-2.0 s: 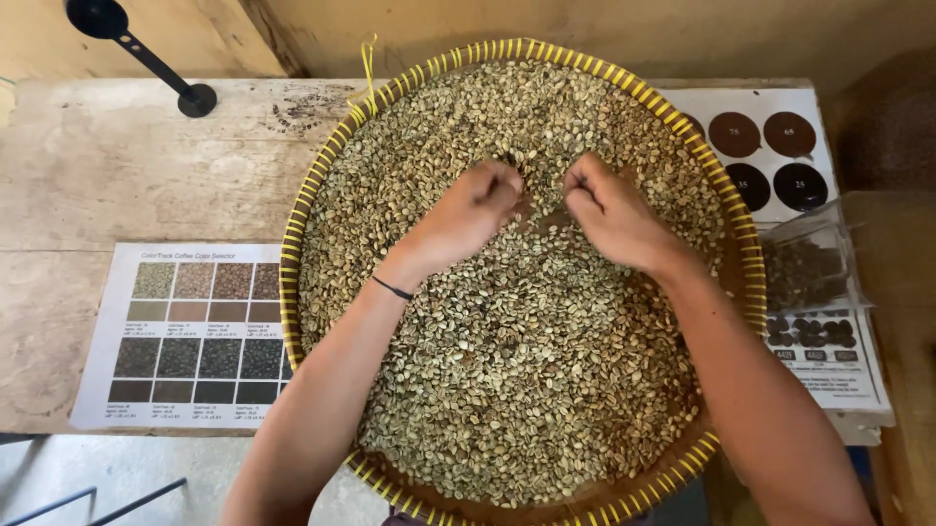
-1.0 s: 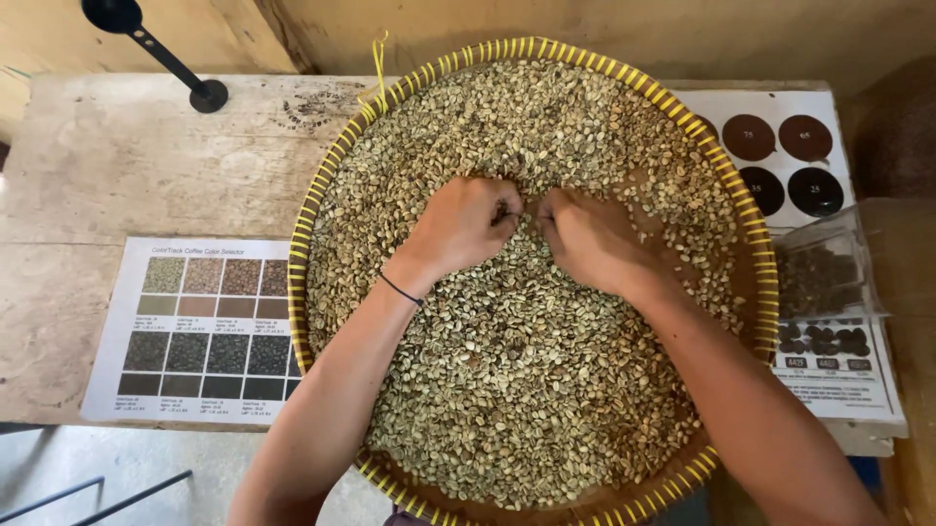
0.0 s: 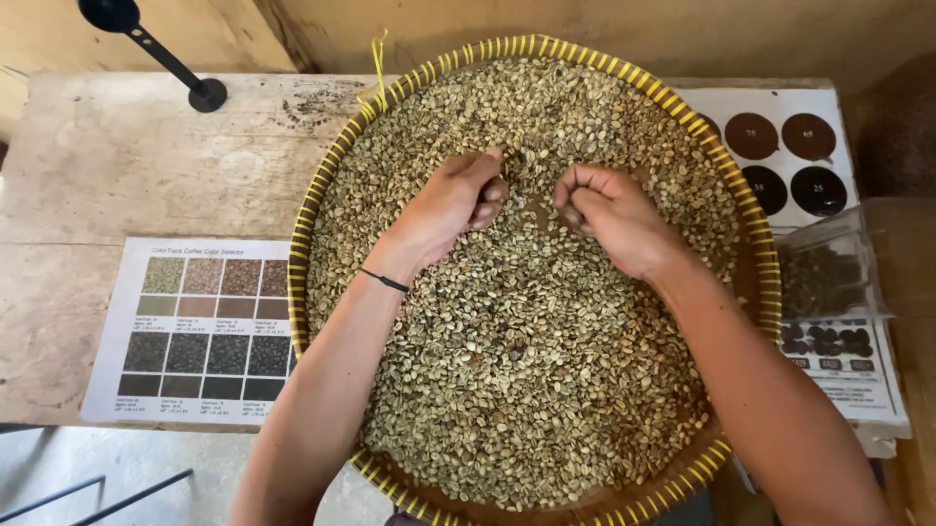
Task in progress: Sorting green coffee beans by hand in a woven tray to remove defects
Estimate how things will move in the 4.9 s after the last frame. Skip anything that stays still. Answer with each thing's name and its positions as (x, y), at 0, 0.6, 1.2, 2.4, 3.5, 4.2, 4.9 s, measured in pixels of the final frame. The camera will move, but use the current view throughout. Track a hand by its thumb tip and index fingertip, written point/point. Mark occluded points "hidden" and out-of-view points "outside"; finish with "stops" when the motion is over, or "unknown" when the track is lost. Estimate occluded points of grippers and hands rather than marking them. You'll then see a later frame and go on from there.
handful of dark defective coffee beans: hidden hidden (491, 183) (493, 193) (498, 195) (467, 199) (492, 206)
left hand: (494, 156)/(510, 177) (485, 166)/(506, 171) (501, 192)/(504, 186) (505, 199)/(510, 189) (506, 201)/(507, 198) (474, 207)/(483, 205) (503, 212)/(512, 203)
right hand: (579, 209)/(559, 212) (529, 214)/(519, 206) (568, 180)/(544, 173) (568, 170)/(547, 172) (559, 184)/(533, 179) (566, 221)/(557, 214) (548, 192)/(542, 185)

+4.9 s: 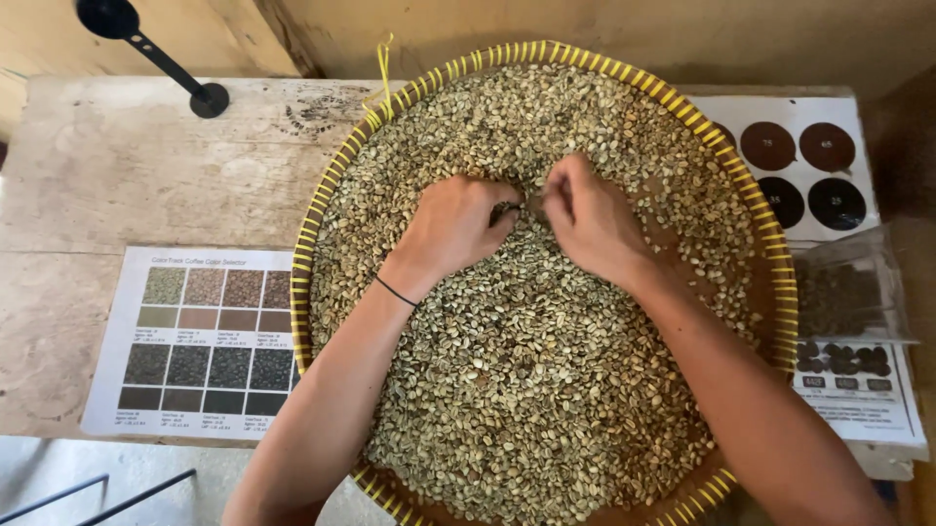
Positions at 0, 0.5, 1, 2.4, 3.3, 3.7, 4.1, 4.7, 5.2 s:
handful of dark defective coffee beans: (499, 213) (500, 203) (478, 193) (521, 223) (527, 230) (521, 233) (505, 233) (515, 223) (513, 223)
left hand: (510, 219)/(519, 210) (511, 207)/(509, 202) (486, 149)/(502, 164) (542, 227)/(546, 220) (541, 235)/(544, 234) (528, 240)/(525, 243) (518, 248)/(514, 247) (534, 229)/(541, 222) (521, 227)/(517, 233)
right hand: (556, 200)/(550, 193) (546, 213)/(535, 204) (534, 208)/(528, 201) (576, 190)/(574, 229) (570, 229)/(565, 225) (567, 240)/(558, 230) (570, 238)/(560, 233) (572, 234)/(563, 232) (549, 238)/(544, 232)

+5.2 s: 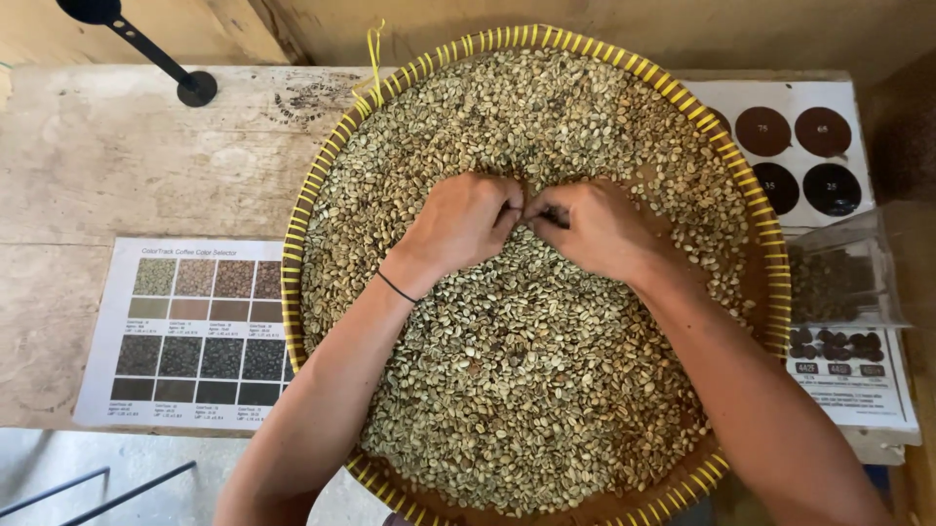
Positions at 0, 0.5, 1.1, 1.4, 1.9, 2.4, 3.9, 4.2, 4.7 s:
left hand: (512, 219)/(508, 225) (516, 219)/(522, 221) (506, 179)/(507, 178) (508, 164)/(525, 172) (531, 233)/(532, 225) (530, 237)/(525, 228) (506, 206)/(513, 169) (451, 266)/(432, 211) (415, 266)/(383, 215)
right hand: (540, 230)/(535, 224) (562, 207)/(551, 200) (551, 227)/(544, 227) (569, 192)/(554, 183) (565, 225)/(557, 220) (558, 233)/(559, 229) (517, 209)/(533, 257) (689, 124)/(684, 142) (709, 178)/(646, 158)

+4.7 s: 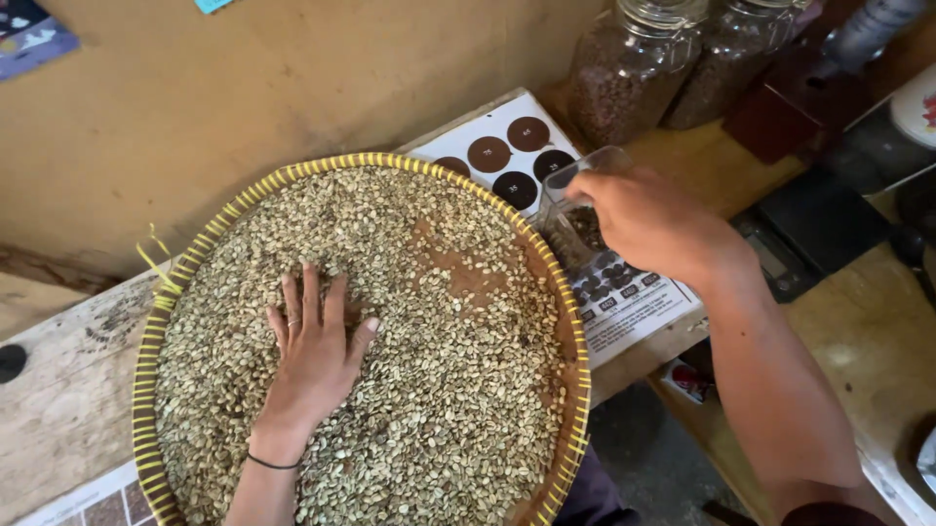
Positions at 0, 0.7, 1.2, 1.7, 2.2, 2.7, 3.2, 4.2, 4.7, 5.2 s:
left hand: (377, 321)/(344, 280) (390, 265)/(371, 217) (394, 243)/(395, 214) (413, 247)/(421, 204) (429, 254)/(435, 243) (421, 236)/(419, 233) (399, 213)/(401, 222) (408, 206)/(447, 223) (436, 249)/(435, 274) (445, 280)/(448, 281)
right hand: (605, 210)/(556, 200) (485, 268)/(452, 241) (470, 316)/(451, 315) (483, 234)/(475, 230) (469, 244)/(461, 239) (461, 224)/(454, 218) (451, 223)/(446, 219) (434, 251)/(414, 246) (465, 301)/(456, 295) (485, 265)/(476, 267)

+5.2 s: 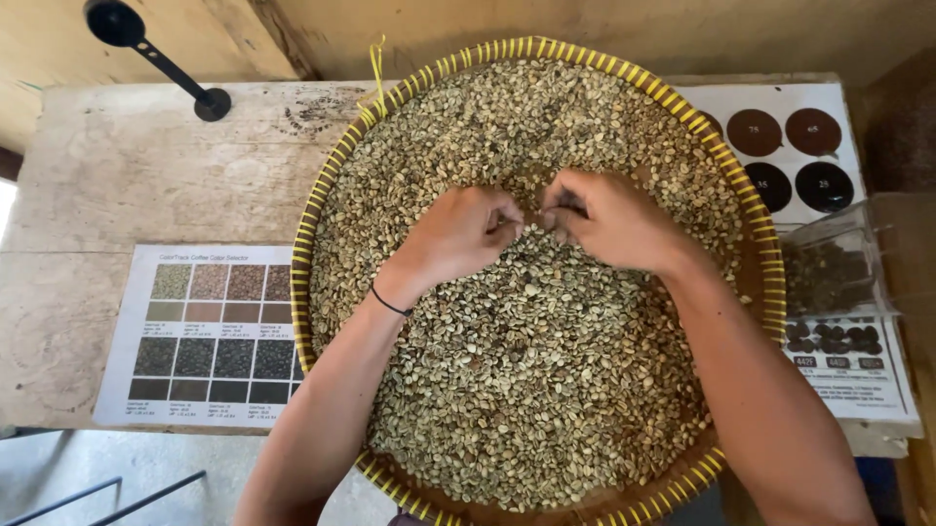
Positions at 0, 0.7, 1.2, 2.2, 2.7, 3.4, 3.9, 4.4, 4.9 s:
small bunch of dark defective coffee beans: hidden hidden hidden hidden hidden (551, 239) (538, 243) (526, 246) (563, 194)
left hand: (517, 233)/(518, 235) (514, 244)/(515, 248) (503, 174)/(505, 193) (518, 235)/(527, 232) (526, 239)/(533, 234) (510, 213)/(516, 208) (502, 185)/(512, 187) (479, 185)/(497, 192) (508, 241)/(524, 237)
right hand: (563, 222)/(552, 223) (558, 251)/(551, 254) (564, 216)/(548, 221) (565, 226)/(561, 221) (578, 183)/(568, 195) (540, 268)/(531, 255) (554, 232)/(534, 226) (509, 263)/(512, 261) (563, 178)/(556, 182)

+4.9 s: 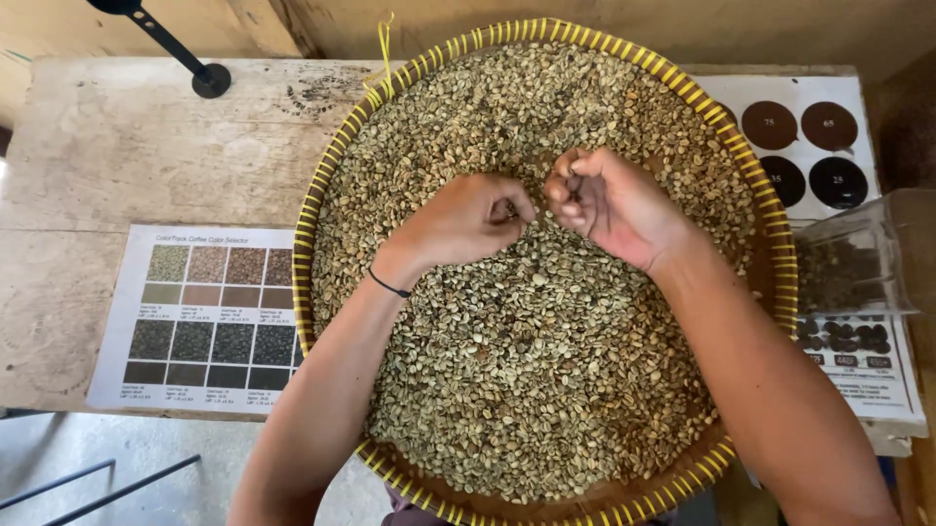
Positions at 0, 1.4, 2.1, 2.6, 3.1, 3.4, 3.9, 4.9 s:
small bunch of dark defective coffee beans: (573, 184) (561, 239) (571, 200) (568, 222) (562, 231) (556, 234) (547, 238) hidden
left hand: (515, 231)/(531, 228) (510, 216)/(514, 219) (507, 254)/(512, 245) (509, 247)/(510, 244) (517, 260)/(525, 254) (522, 258)/(527, 253) (506, 248)/(512, 243) (513, 221)/(512, 226)
right hand: (574, 168)/(566, 172) (548, 254)/(547, 238) (562, 181)/(551, 183) (549, 240)/(552, 252) (547, 256)/(541, 253) (587, 206)/(566, 210) (534, 262)/(530, 249) (561, 234)/(544, 242)

